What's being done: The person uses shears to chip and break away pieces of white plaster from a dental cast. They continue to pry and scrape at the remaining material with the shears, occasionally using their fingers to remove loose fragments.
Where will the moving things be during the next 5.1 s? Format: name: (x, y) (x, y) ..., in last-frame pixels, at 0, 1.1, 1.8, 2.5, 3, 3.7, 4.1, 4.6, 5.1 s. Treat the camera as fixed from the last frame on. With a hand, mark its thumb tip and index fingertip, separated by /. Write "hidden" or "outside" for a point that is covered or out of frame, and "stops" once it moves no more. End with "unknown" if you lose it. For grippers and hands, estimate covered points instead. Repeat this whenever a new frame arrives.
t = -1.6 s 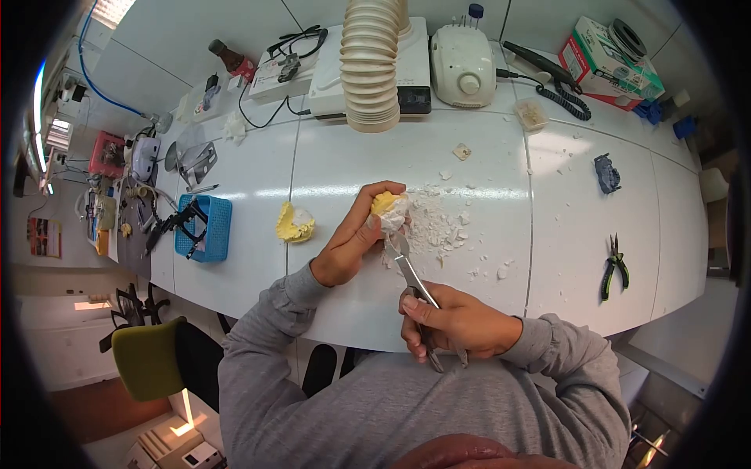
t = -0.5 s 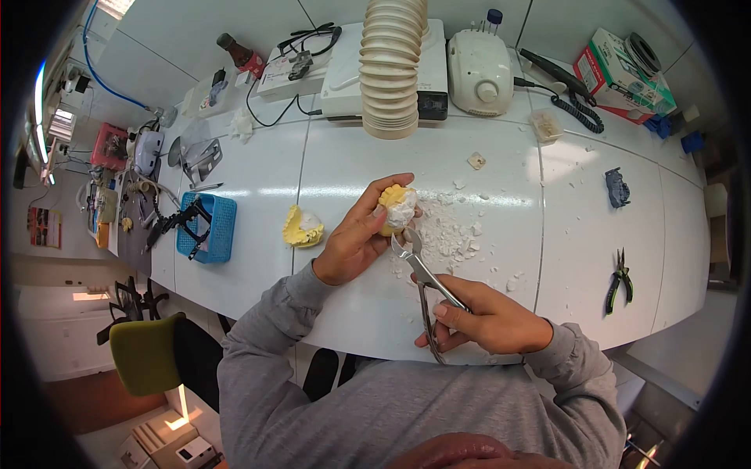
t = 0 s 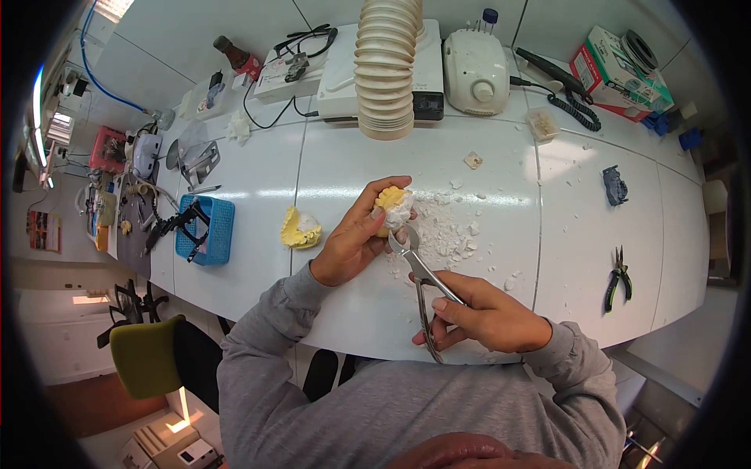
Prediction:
yellow dental cast with white plaster: (394, 206) (401, 220) (404, 224) (406, 226) (396, 217) (380, 206) (376, 205) (373, 202) (369, 201)
steel plaster shears: (426, 283) (422, 291) (423, 296) (424, 300) (423, 295) (417, 320) (431, 261) (410, 269) (411, 266)
left hand: (383, 207)/(401, 182) (392, 233)/(414, 204) (394, 240)/(415, 213) (395, 241)/(419, 213) (386, 229)/(406, 200) (358, 197)/(384, 173) (351, 196)/(375, 171) (348, 190)/(379, 166) (343, 191)/(373, 165)
right hand: (437, 301)/(417, 290) (428, 315)/(409, 296) (426, 306)/(406, 315) (411, 315)/(409, 330) (419, 299)/(398, 315) (419, 369)/(378, 325) (431, 307)/(405, 271) (413, 297)/(389, 269) (417, 286)/(389, 260)

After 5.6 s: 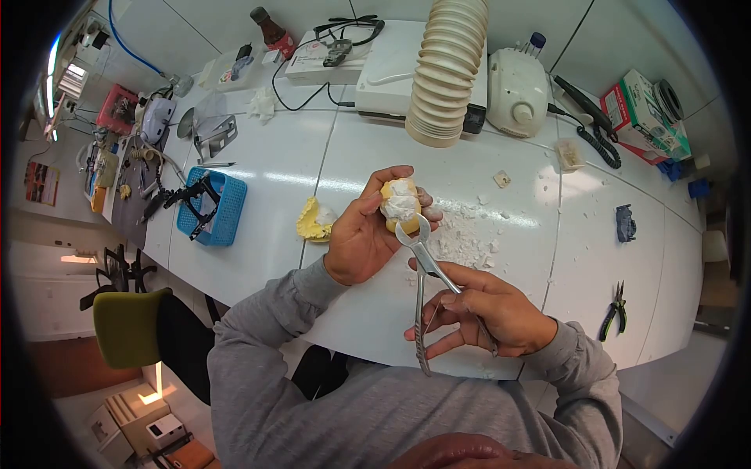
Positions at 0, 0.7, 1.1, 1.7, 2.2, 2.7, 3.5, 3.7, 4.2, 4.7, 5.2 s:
yellow dental cast with white plaster: (400, 205) (399, 210) (400, 226) (398, 231) (400, 235) (400, 236) (396, 228) (392, 223) (395, 224) (394, 228) (394, 233)
steel plaster shears: (431, 277) (430, 284) (426, 303) (425, 307) (422, 308) (421, 308) (420, 310) (425, 297) (420, 296) (419, 303) (419, 308)
left hand: (375, 191)/(408, 169) (374, 201)/(411, 182) (380, 213)/(411, 201) (381, 229)/(410, 206) (382, 234)/(412, 215) (386, 229)/(412, 218) (378, 208)/(411, 200) (371, 199)/(406, 194) (374, 203)/(410, 198) (374, 212)/(407, 204) (374, 218)/(407, 212)
right hand: (447, 301)/(416, 267) (447, 296)/(412, 272) (441, 317)/(409, 294) (451, 320)/(397, 336) (447, 320)/(396, 335) (438, 321)/(399, 341) (438, 319)/(393, 335) (448, 307)/(397, 319) (438, 306)/(393, 320) (438, 309)/(393, 323) (430, 319)/(401, 336)

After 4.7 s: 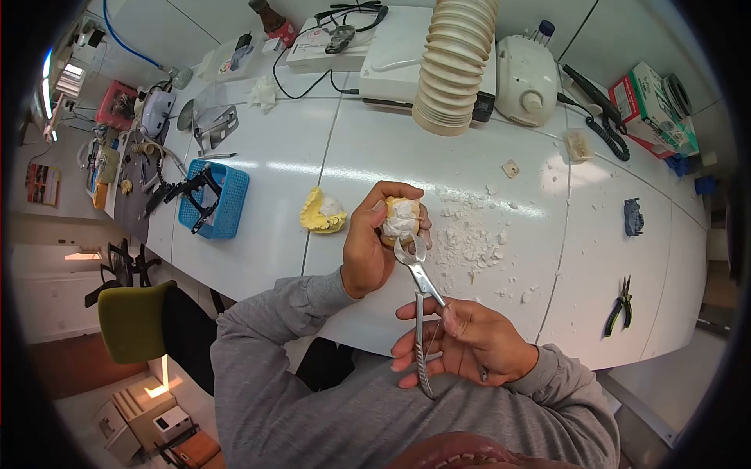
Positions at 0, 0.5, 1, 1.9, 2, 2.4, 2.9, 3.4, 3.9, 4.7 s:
yellow dental cast with white plaster: (401, 219) (401, 225) (403, 227) (394, 212) (396, 212) (403, 210) (412, 203) (415, 207) (419, 210) (424, 222)
steel plaster shears: (427, 297) (427, 302) (429, 303) (441, 288) (439, 288) (457, 270) (451, 276) (451, 276) (448, 282) (442, 296)
left hand: (380, 203)/(414, 194) (380, 210)/(414, 202) (384, 212)/(417, 205) (371, 190)/(407, 181) (372, 189)/(408, 181) (375, 183)/(415, 175) (389, 188)/(424, 166) (395, 195)/(429, 170) (405, 206)/(436, 187) (412, 223)/(439, 211)
right hand: (447, 304)/(400, 317) (438, 313)/(408, 330) (435, 312)/(412, 335) (444, 303)/(414, 305) (443, 300)/(411, 304) (452, 302)/(431, 284) (458, 298)/(435, 291) (460, 293)/(436, 292) (457, 294)/(436, 296) (442, 306)/(419, 301)

